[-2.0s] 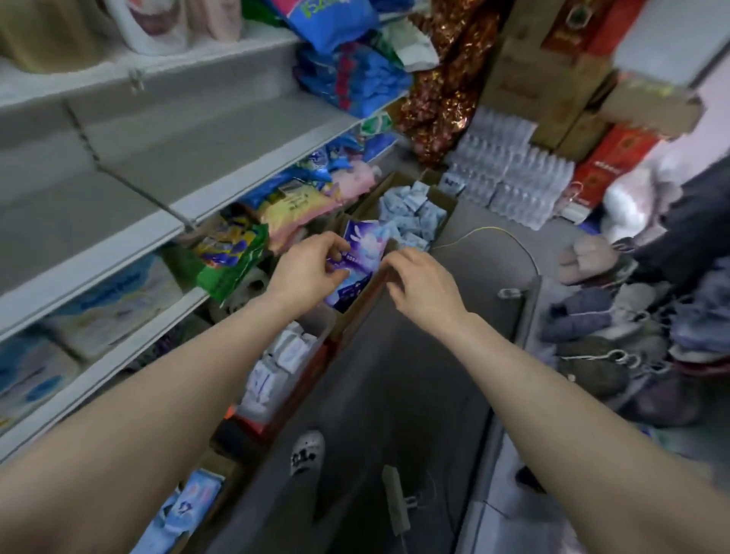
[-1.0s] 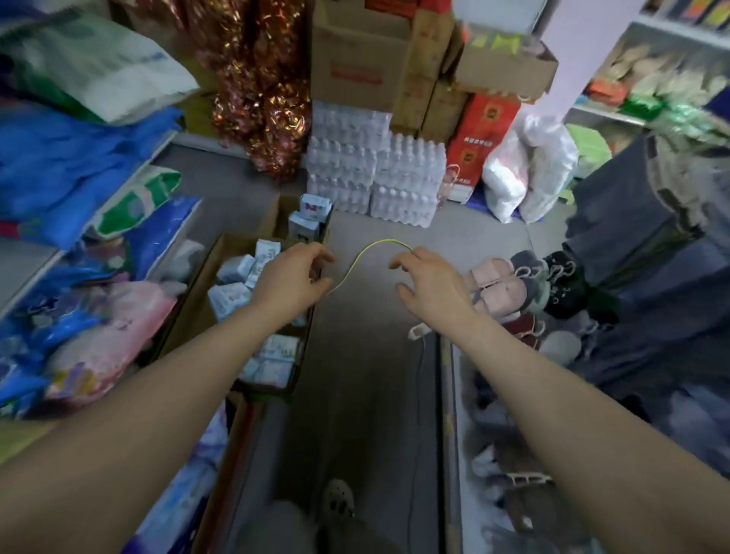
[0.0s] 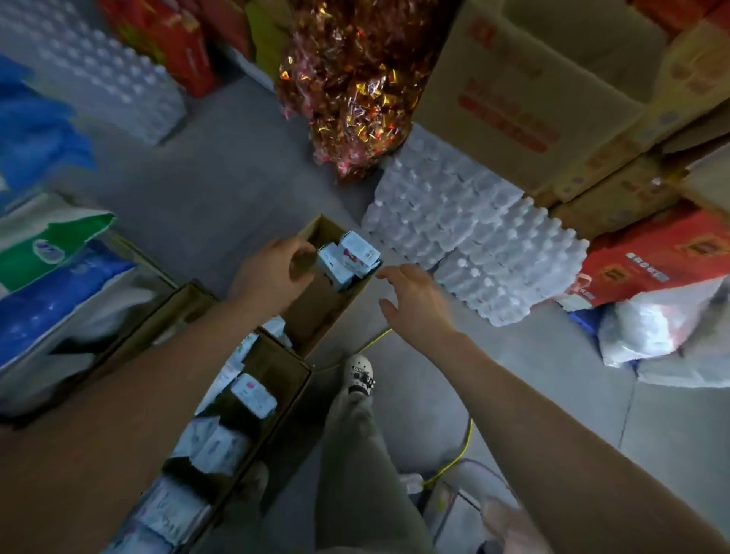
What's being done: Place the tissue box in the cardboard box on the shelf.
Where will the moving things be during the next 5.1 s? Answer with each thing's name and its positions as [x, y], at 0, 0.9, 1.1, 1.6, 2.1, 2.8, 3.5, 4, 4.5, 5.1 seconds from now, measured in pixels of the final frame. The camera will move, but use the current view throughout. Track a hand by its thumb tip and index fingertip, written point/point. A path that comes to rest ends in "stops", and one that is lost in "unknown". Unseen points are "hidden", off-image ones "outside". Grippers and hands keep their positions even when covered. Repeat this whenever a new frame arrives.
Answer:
large light-blue tissue box with cartoon girl: [335, 265] [335, 265] [335, 265] [324, 269] [319, 272] [317, 256] [204, 338] outside hidden hidden
light-blue tissue box with cartoon girl: [359, 252] [359, 252] [359, 252] [350, 248] [344, 258] [355, 233] [246, 250] outside hidden hidden
left hand: [312, 276]/[311, 250] [339, 274]/[331, 258] [340, 271]/[335, 254] [335, 276]/[318, 262] [336, 271]/[303, 265] [323, 261]/[293, 237] [216, 349]/[120, 340] outside unknown
right hand: [385, 299]/[381, 270] [359, 263]/[361, 242] [350, 258]/[361, 236] [349, 257]/[361, 238] [345, 267]/[353, 243] [354, 235]/[368, 214] [262, 262]/[245, 189] outside unknown

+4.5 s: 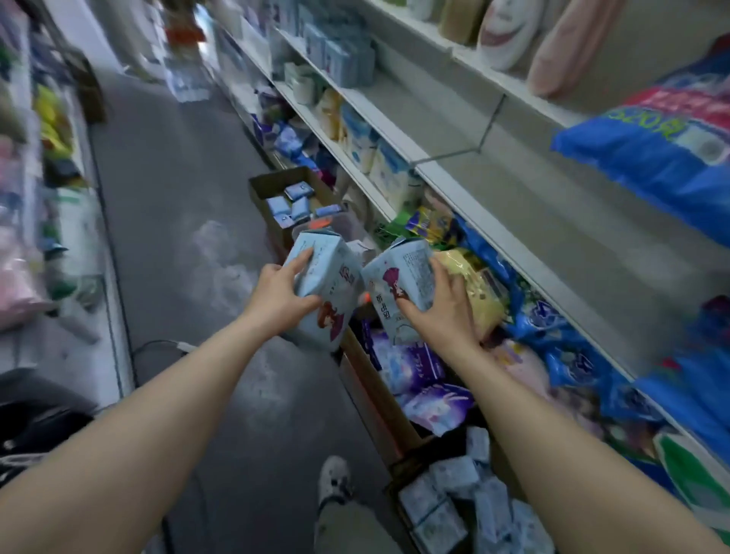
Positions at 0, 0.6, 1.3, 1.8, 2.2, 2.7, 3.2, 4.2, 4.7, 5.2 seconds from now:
large light-blue tissue box with cartoon girl: [325, 288] [220, 144] [190, 53] [216, 24] [238, 20] [273, 13] [289, 24] [295, 20] stops
light-blue tissue box with cartoon girl: [400, 288] [274, 128] [233, 45] [251, 14] [253, 2] outside outside outside outside outside
left hand: [319, 294]/[307, 244] [217, 141]/[198, 109] [183, 41]/[175, 18] [205, 13]/outside [224, 2]/outside outside [273, 1]/outside outside/[278, 2] outside/[277, 2] [259, 15]/[281, 8]
right hand: [399, 299]/[434, 257] [277, 138]/[292, 108] [235, 52]/[251, 34] [254, 22]/[270, 8] [256, 13]/[276, 4] [271, 11]/[291, 3] [268, 9]/[286, 1] outside/[284, 8] [276, 5]/[282, 10] [258, 19]/[284, 10]

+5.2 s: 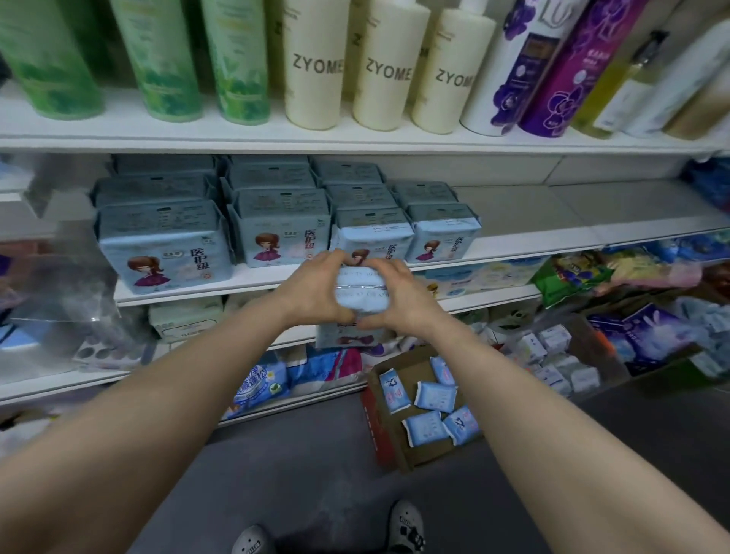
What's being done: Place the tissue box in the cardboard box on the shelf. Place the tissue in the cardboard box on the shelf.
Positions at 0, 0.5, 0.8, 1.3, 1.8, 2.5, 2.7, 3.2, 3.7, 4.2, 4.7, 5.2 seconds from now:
light-blue tissue box with cartoon girl: [360, 297] [470, 279] [478, 269] [472, 247] [459, 232] [473, 237] [473, 237] hidden hidden hidden hidden hidden
left hand: [357, 320]/[353, 264] [446, 301]/[418, 283] [455, 284]/[426, 272] [446, 259]/[425, 244] [430, 262]/[419, 243] [511, 272]/[512, 259] [582, 291]/[585, 277] outside outside outside outside outside
right hand: [357, 327]/[363, 261] [479, 298]/[480, 278] [483, 291]/[487, 266] [476, 263]/[478, 245] [471, 253]/[468, 226] [569, 284]/[562, 262] [644, 312]/[644, 290] outside outside outside outside outside

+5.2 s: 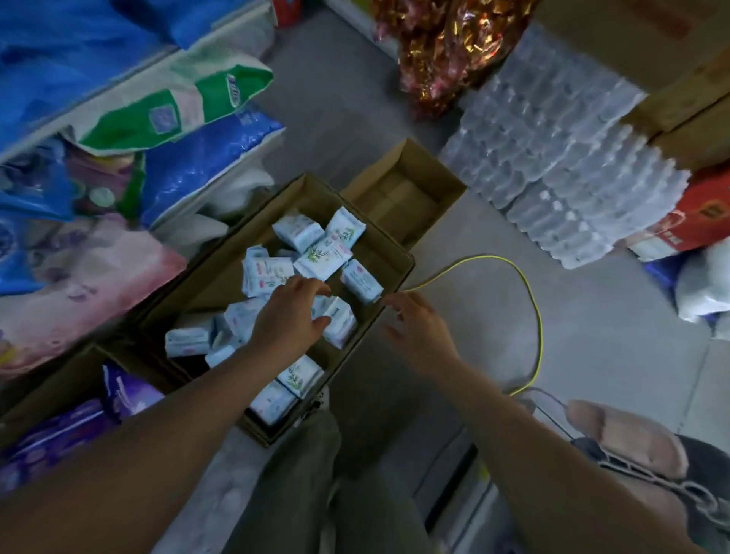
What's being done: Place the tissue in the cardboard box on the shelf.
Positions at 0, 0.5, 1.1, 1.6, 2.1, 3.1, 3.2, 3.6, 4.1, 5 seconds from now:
soft pale-blue tissue pack with leaf print: [323, 258] [323, 258] [323, 257] [319, 274] [294, 287] [267, 264] [261, 265] [240, 280] outside hidden
small soft pale-blue tissue pack with leaf print: [362, 280] [362, 280] [355, 275] [365, 269] [351, 266] [319, 242] [316, 244] [303, 242] [57, 278] hidden
left hand: [330, 319]/[326, 293] [335, 280]/[326, 247] [331, 276]/[304, 242] [341, 276]/[297, 262] [316, 293]/[271, 271] [277, 258]/[246, 256] [270, 259]/[242, 257] [259, 276]/[228, 273] outside unknown
right hand: [383, 327]/[381, 300] [364, 290]/[371, 255] [362, 287]/[368, 265] [369, 265]/[379, 256] [361, 250]/[368, 218] [314, 221]/[321, 228] [316, 219]/[315, 230] [274, 241]/[274, 219] [17, 248]/[77, 215] unknown

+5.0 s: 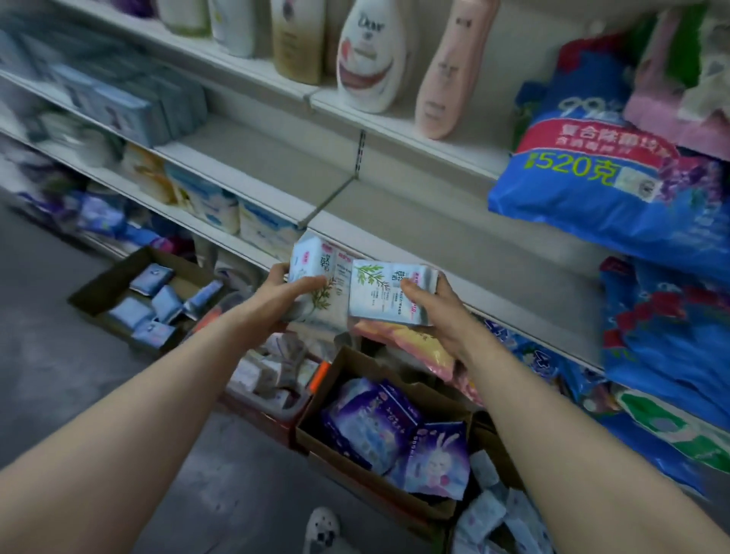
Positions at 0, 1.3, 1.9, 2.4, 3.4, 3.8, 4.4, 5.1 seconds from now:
soft pale-blue tissue pack with leaf print: [321, 284] [86, 144] [93, 145] [108, 151] [98, 149] [108, 170] [140, 148] [185, 136]
small soft pale-blue tissue pack with leaf print: [390, 292] [114, 136] [112, 122] [102, 110] [85, 114] [104, 117] [175, 124] [225, 115]
left hand: [331, 278]/[306, 270] [76, 132]/[70, 125] [81, 131]/[85, 125] [100, 142]/[89, 128] [96, 144]/[90, 126] [104, 157]/[111, 137] [137, 137]/[137, 131] [174, 121]/[177, 124]
right hand: [401, 285]/[409, 273] [145, 147]/[171, 154] [147, 131]/[149, 143] [145, 114]/[146, 129] [112, 156]/[143, 126] [132, 147]/[162, 138] [198, 147]/[212, 148] [236, 127]/[259, 116]

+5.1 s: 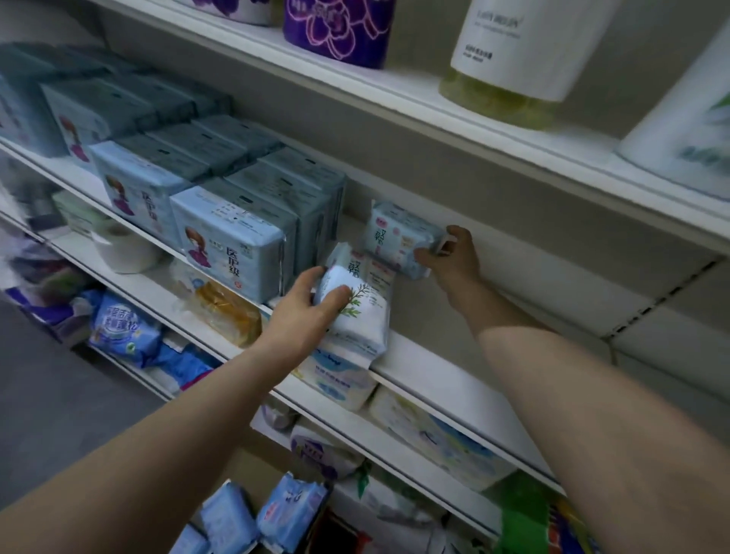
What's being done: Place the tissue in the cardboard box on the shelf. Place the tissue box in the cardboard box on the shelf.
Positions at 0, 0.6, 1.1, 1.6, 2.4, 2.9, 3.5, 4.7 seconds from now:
soft pale-blue tissue pack with leaf print: [357, 303] [386, 291] [390, 325] [381, 318] [399, 292] [391, 267] [394, 247] hidden
small soft pale-blue tissue pack with leaf print: [403, 239] [421, 224] [421, 224] [421, 224] [421, 224] [421, 224] [421, 224] hidden
left hand: [354, 285]/[330, 267] [362, 309]/[361, 274] [377, 318]/[354, 289] [399, 328]/[377, 291] [386, 316]/[392, 251] [373, 289]/[341, 243] [377, 290]/[362, 251] unknown
right hand: [413, 256]/[444, 233] [396, 327]/[399, 295] [419, 307]/[429, 289] [407, 300]/[414, 281] [411, 310]/[414, 291] [403, 300]/[417, 283] [410, 292]/[433, 267] unknown

